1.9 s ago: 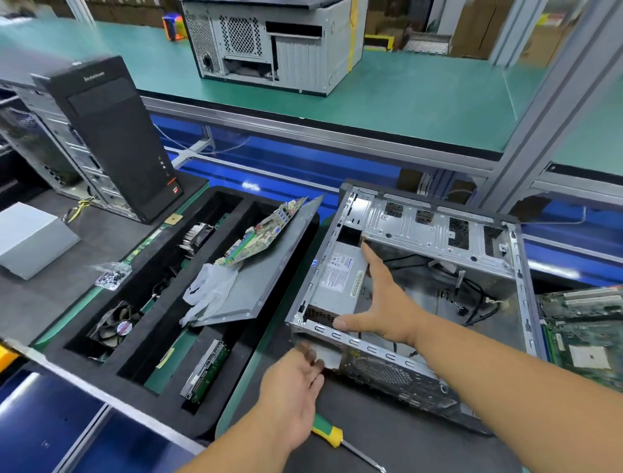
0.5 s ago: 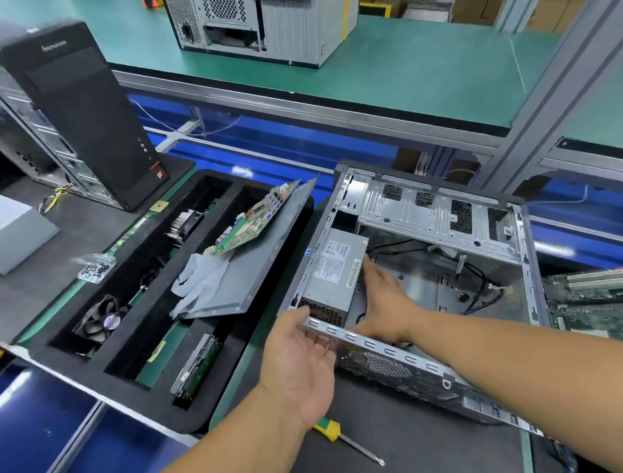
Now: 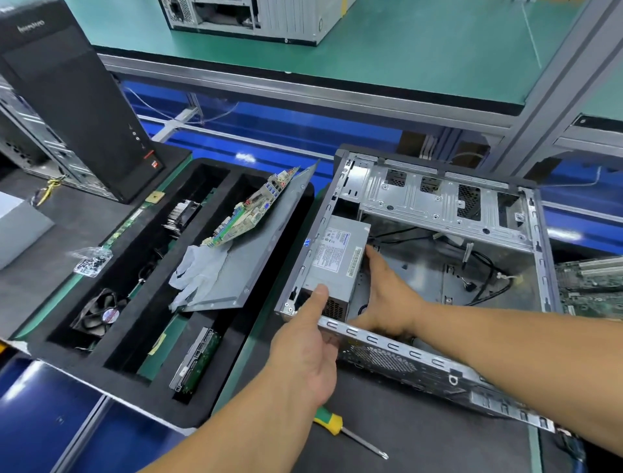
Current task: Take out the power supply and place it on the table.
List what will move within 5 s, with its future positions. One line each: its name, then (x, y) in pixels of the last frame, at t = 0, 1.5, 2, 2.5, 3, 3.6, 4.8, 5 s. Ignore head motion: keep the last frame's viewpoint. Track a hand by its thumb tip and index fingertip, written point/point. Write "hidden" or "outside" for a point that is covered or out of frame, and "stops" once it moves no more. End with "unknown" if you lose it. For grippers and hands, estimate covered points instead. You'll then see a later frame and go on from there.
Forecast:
gray metal power supply: (337, 263) (205, 220) (141, 205) (118, 197) (117, 195) (118, 191) (134, 188) (119, 170)
left hand: (332, 287)/(334, 298) (193, 242)/(207, 260) (138, 226)/(150, 243) (112, 219)/(122, 232) (110, 224)/(112, 231) (105, 223)/(114, 225) (95, 212)/(116, 244) (79, 207)/(77, 247)
right hand: (337, 328)/(358, 241) (185, 265)/(243, 181) (133, 246)/(156, 171) (112, 239)/(132, 164) (100, 229)/(137, 165) (108, 228)/(138, 165) (125, 214)/(156, 157) (104, 193)/(153, 140)

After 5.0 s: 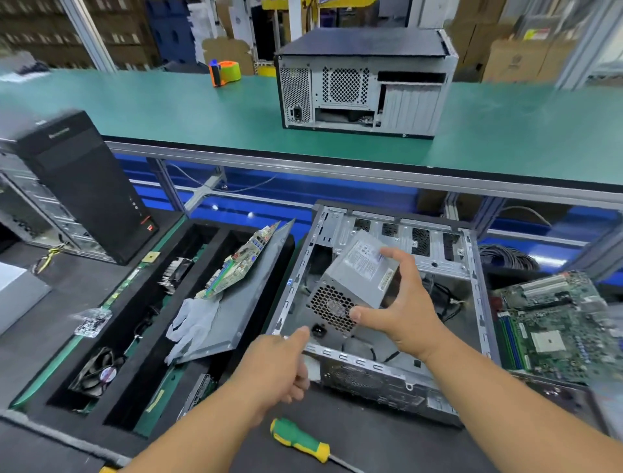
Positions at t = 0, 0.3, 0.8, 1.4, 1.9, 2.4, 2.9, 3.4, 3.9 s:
gray metal power supply: (352, 285) (377, 241) (458, 213) (378, 283) (312, 319) (361, 358) (417, 370) (409, 354) (402, 343)
green and yellow screwdriver: (322, 453) (322, 453) (322, 453) (322, 453) (305, 445) outside (497, 458) (516, 471) outside
left hand: (302, 324)/(304, 367) (301, 257)/(308, 269) (363, 220)/(381, 260) (321, 261)/(369, 258) (254, 306)/(315, 285) (298, 332)/(357, 322) (362, 335)/(414, 327) (355, 331)/(404, 312) (350, 327)/(398, 305)
right hand: (350, 312)/(378, 252) (409, 240)/(412, 242) (528, 229)/(467, 232) (500, 311)/(423, 289) (298, 453)/(305, 423) outside (482, 451)/(506, 457) (507, 470)/outside (562, 378)/(558, 379)

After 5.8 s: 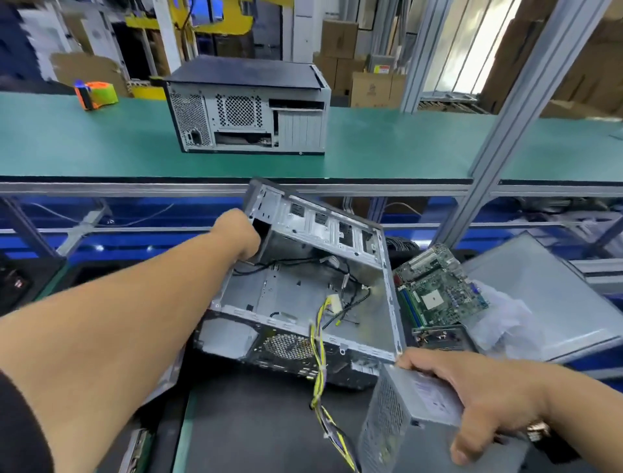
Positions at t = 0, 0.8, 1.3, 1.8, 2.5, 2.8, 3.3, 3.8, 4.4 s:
gray metal power supply: (428, 429) (388, 410) (370, 402) (364, 387) (340, 359) (340, 359) (339, 371) (310, 384) (270, 389)
open computer case: hidden (305, 277) (317, 263) (323, 256) (320, 240) (321, 239) (307, 247) stops

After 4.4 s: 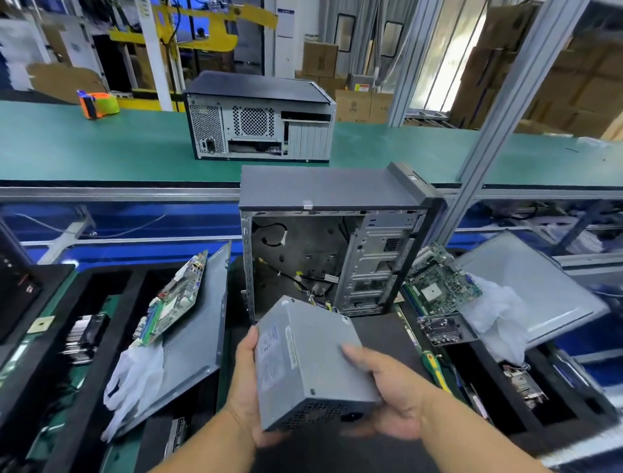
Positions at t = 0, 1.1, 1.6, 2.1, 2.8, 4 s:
gray metal power supply: (311, 366) (345, 401) (347, 394) stops
open computer case: (329, 246) (329, 246) (329, 246) (330, 236) (324, 233) (329, 241)
green and yellow screwdriver: (443, 385) (443, 385) (443, 385) (443, 385) (443, 385) (408, 294)
left hand: (261, 324)/(306, 340) (330, 330)/(326, 322) (323, 341)/(315, 323) (256, 290)/(250, 303) (252, 289)/(249, 301) (304, 325)/(307, 316)
right hand: (337, 355)/(327, 364) (365, 389)/(365, 369) (381, 348)/(380, 345) (389, 250)/(395, 251) (388, 248)/(392, 250) (397, 302)/(406, 284)

